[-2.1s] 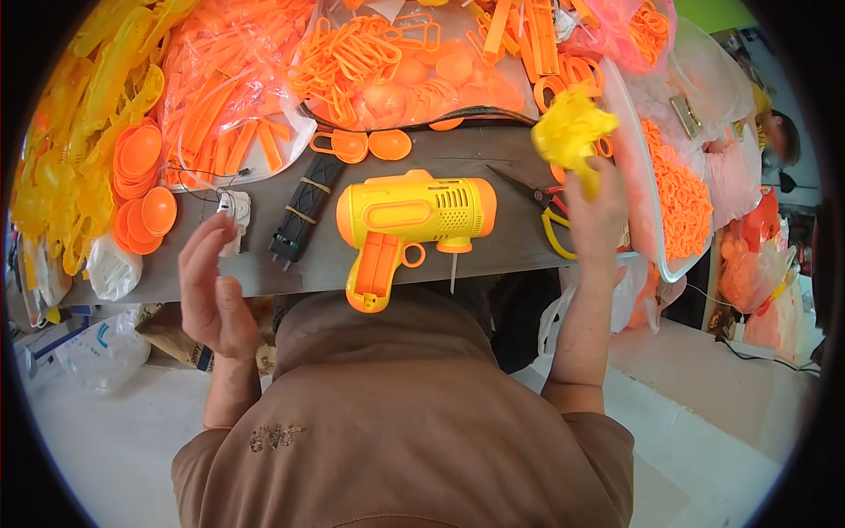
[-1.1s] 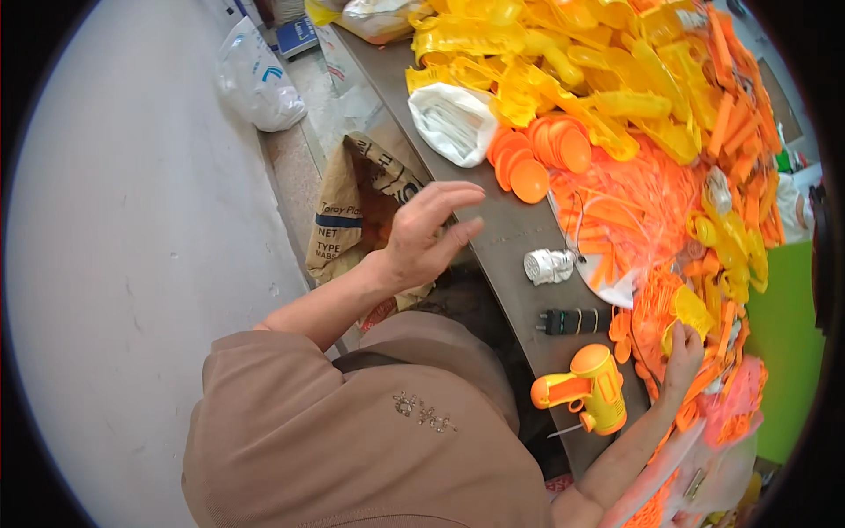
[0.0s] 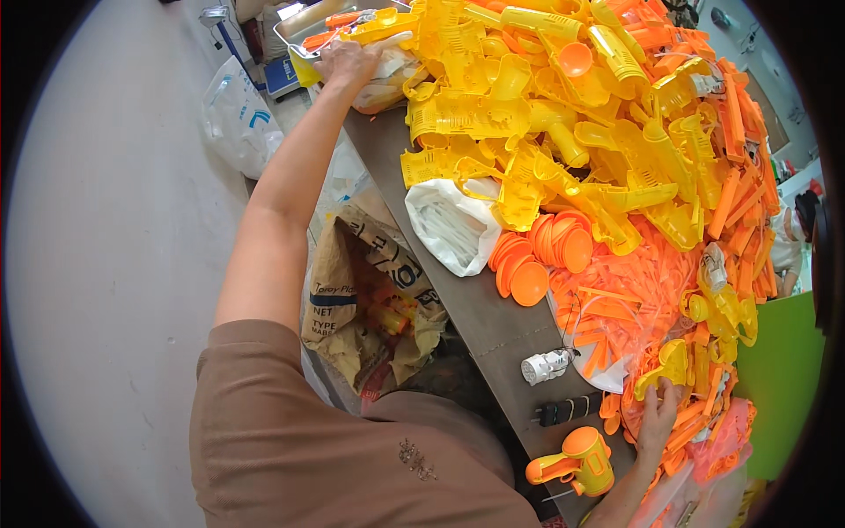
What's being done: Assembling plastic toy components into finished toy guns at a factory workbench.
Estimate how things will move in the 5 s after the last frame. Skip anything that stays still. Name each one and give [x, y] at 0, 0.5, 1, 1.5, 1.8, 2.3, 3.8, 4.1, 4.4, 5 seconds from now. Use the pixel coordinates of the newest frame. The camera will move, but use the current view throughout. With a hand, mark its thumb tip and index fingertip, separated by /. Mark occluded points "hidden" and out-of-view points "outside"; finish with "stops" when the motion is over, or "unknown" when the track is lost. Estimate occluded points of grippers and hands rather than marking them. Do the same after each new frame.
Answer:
white plastic bag of stickers: [385, 79] [386, 75] [378, 80] [384, 72] [369, 66] [372, 72] [361, 74] [362, 70] stops
left hand: [382, 51]/[354, 47] [363, 53]/[360, 54] [368, 58]/[362, 56] [365, 39]/[358, 40] [335, 42]/[331, 41] [338, 46]/[325, 37] [323, 56]/[315, 48] [325, 49]/[316, 40] [328, 53]/[318, 42] [330, 48]/[322, 37]
right hand: [654, 389]/[660, 381] [556, 147]/[557, 134] [388, 45]/[375, 41] [382, 19]/[388, 25] outside/[382, 1] [380, 61]/[378, 61] [373, 56]/[369, 50] [367, 40]/[361, 30] [375, 36]/[368, 26] [384, 7]/[382, 12]

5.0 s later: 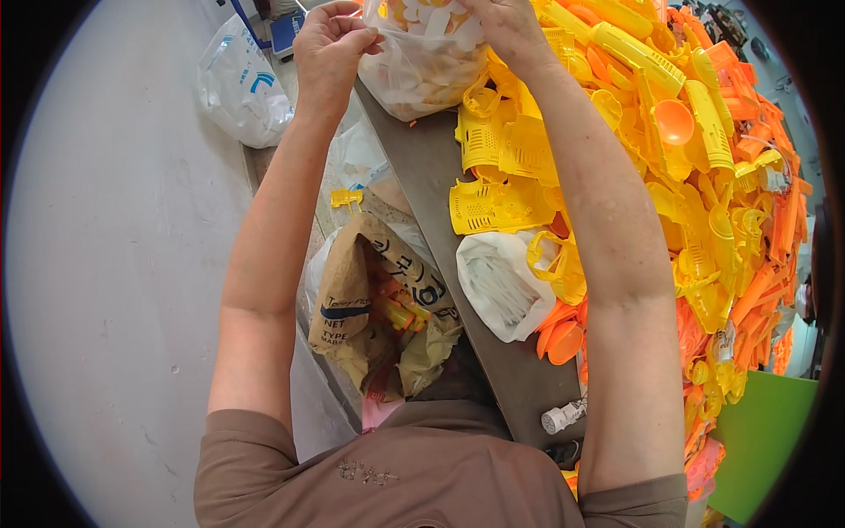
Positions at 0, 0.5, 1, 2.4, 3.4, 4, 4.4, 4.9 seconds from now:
white plastic bag of stickers: [420, 63] [421, 65] [425, 67] [375, 16] outside [428, 68] [439, 76] [429, 65]
bunch of yellow and white stickers: [442, 13] [479, 18] [500, 13] outside [605, 482] [624, 524] hidden hidden
left hand: [367, 27]/[355, 10] [381, 29]/[376, 5] [394, 23]/[393, 2] [401, 8]/outside [382, 24]/[389, 0] [395, 30]/[386, 20] [434, 40]/[427, 27] [399, 5]/[395, 3]
right hand: outside outside outside outside [585, 494]/[617, 482] [663, 414]/[673, 392] [442, 17]/outside outside

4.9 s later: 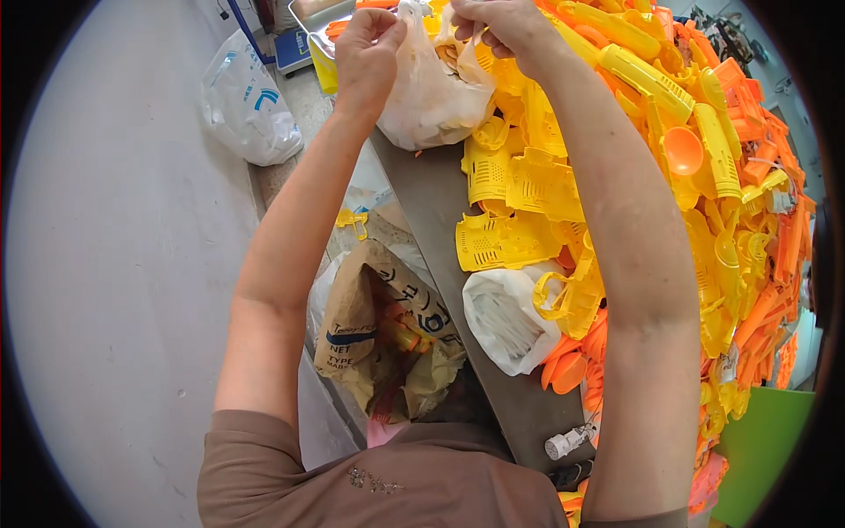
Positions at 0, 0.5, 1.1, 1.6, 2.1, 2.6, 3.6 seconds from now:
white plastic bag of stickers: [433, 92] [437, 97] [440, 103] [426, 108] stops
yellow vented plastic casing piece: hidden hidden hidden [445, 25] [445, 25] [445, 25] [422, 39]
left hand: [401, 29]/[397, 26] [421, 45]/[415, 32] [430, 57]/[432, 47] [421, 47]/[435, 46] [413, 55]/[431, 49] [424, 54]/[425, 51] [383, 88]/[390, 82]
right hand: [445, 1]/[450, 23] [417, 8]/[425, 22] [401, 5]/[409, 2] [443, 67]/[440, 54] [455, 84]/[444, 69] [451, 72]/[448, 50] [472, 81]/[470, 74]

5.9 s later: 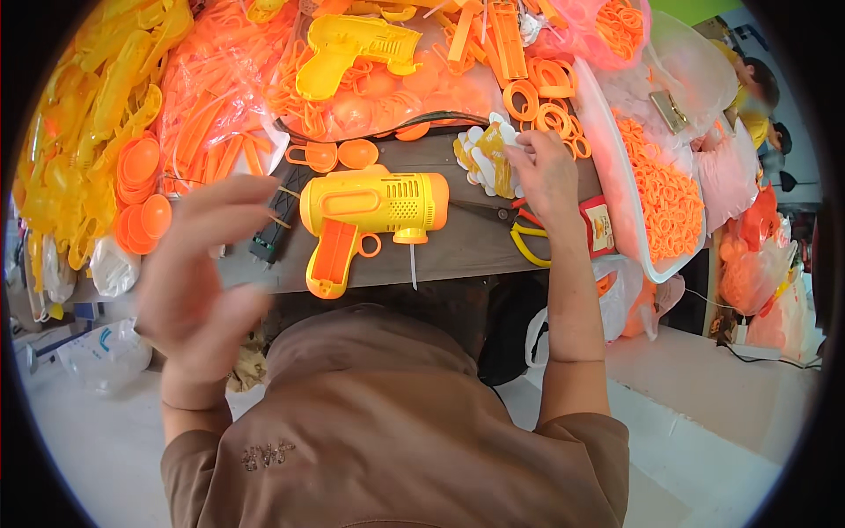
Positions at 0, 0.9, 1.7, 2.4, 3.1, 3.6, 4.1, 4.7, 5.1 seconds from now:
assembled yellow and orange toy gun: [370, 207] [370, 207] [370, 207] [370, 207] [360, 204] [349, 205] stops
oval Bubble sticker: hidden [465, 174] [422, 163] [390, 191] [403, 179] [353, 204] stops
left hand: [270, 308]/[256, 217] [363, 250]/[360, 220] [414, 185]/[416, 165] [370, 184]/[374, 171] [317, 236]/[321, 210] [318, 235]/[322, 212] [314, 238]/[329, 208] [312, 244]/[326, 206] [310, 246]/[326, 209]
right hand: [513, 150]/[523, 142] [473, 177]/[484, 177] [428, 177]/[424, 166] [415, 213]/[408, 191] [422, 193]/[411, 154] [382, 211]/[366, 164] [369, 217]/[358, 170] [379, 228]/[378, 193] [386, 242]/[374, 199]

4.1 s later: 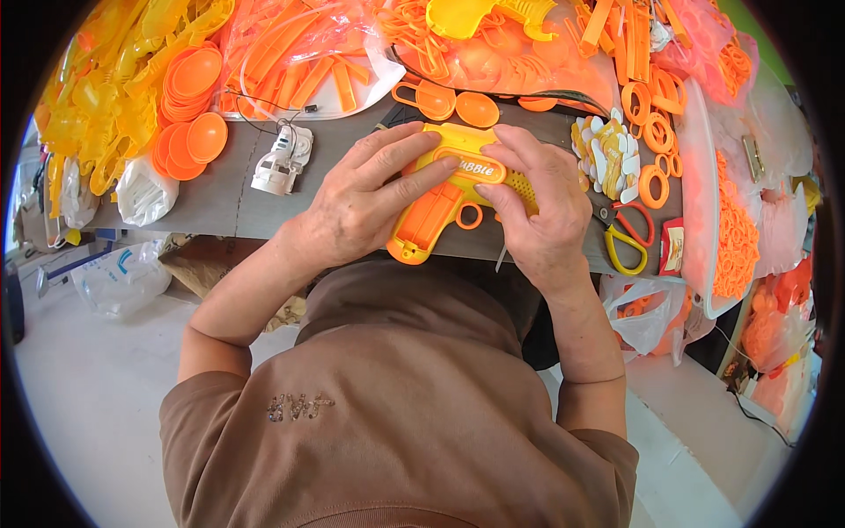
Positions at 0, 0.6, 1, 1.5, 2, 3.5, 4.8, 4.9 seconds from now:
assembled yellow and orange toy gun: [465, 168] [464, 165] [465, 166] [507, 186] [489, 194] [487, 177] [491, 181] [493, 181]
orange plastic loop clip: hidden hidden hidden hidden hidden [587, 13] [561, 66] [561, 66]
left hand: [415, 190]/[450, 162] [409, 196]/[445, 159] [407, 198]/[443, 162] [438, 187]/[449, 145] [329, 153]/[329, 121] [460, 208]/[476, 157] [446, 207]/[481, 167] [445, 208]/[476, 158]
right hand: [489, 183]/[502, 131] [493, 198]/[508, 161] [492, 213]/[499, 165] [557, 218]/[596, 168] [381, 220]/[372, 189] [583, 21]/[582, 15] [571, 170]/[574, 150] [600, 170]/[604, 154]

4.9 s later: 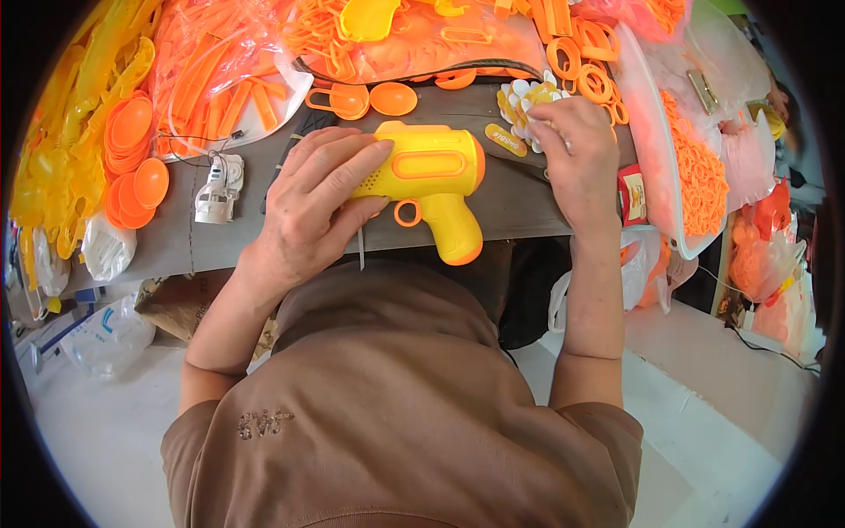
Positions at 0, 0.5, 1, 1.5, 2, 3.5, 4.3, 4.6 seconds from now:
assembled yellow and orange toy gun: [416, 166] [413, 169] [436, 210] [436, 210] [436, 210] [436, 210] [410, 171] [409, 170]
oval Bubble sticker: hidden [498, 135] [488, 149] [471, 166] [460, 171] [454, 182] [499, 151] [469, 157]
small stack of Bubble stickers: [506, 140] [497, 135] [479, 156] [446, 158] [425, 147] [413, 163] [392, 229] [392, 224]
left hand: [376, 204]/[390, 148] [376, 204]/[386, 144] [464, 181]/[455, 152] [443, 181]/[424, 182] [436, 169]/[417, 167] [418, 182]/[405, 177] [377, 228]/[360, 219] [381, 218]/[361, 212]
right hand: [531, 131]/[532, 115] [498, 138]/[504, 126] [508, 149]/[514, 115] [492, 175]/[507, 132] [486, 180]/[497, 136] [482, 196]/[497, 154] [517, 169]/[529, 132] [495, 171]/[499, 128]

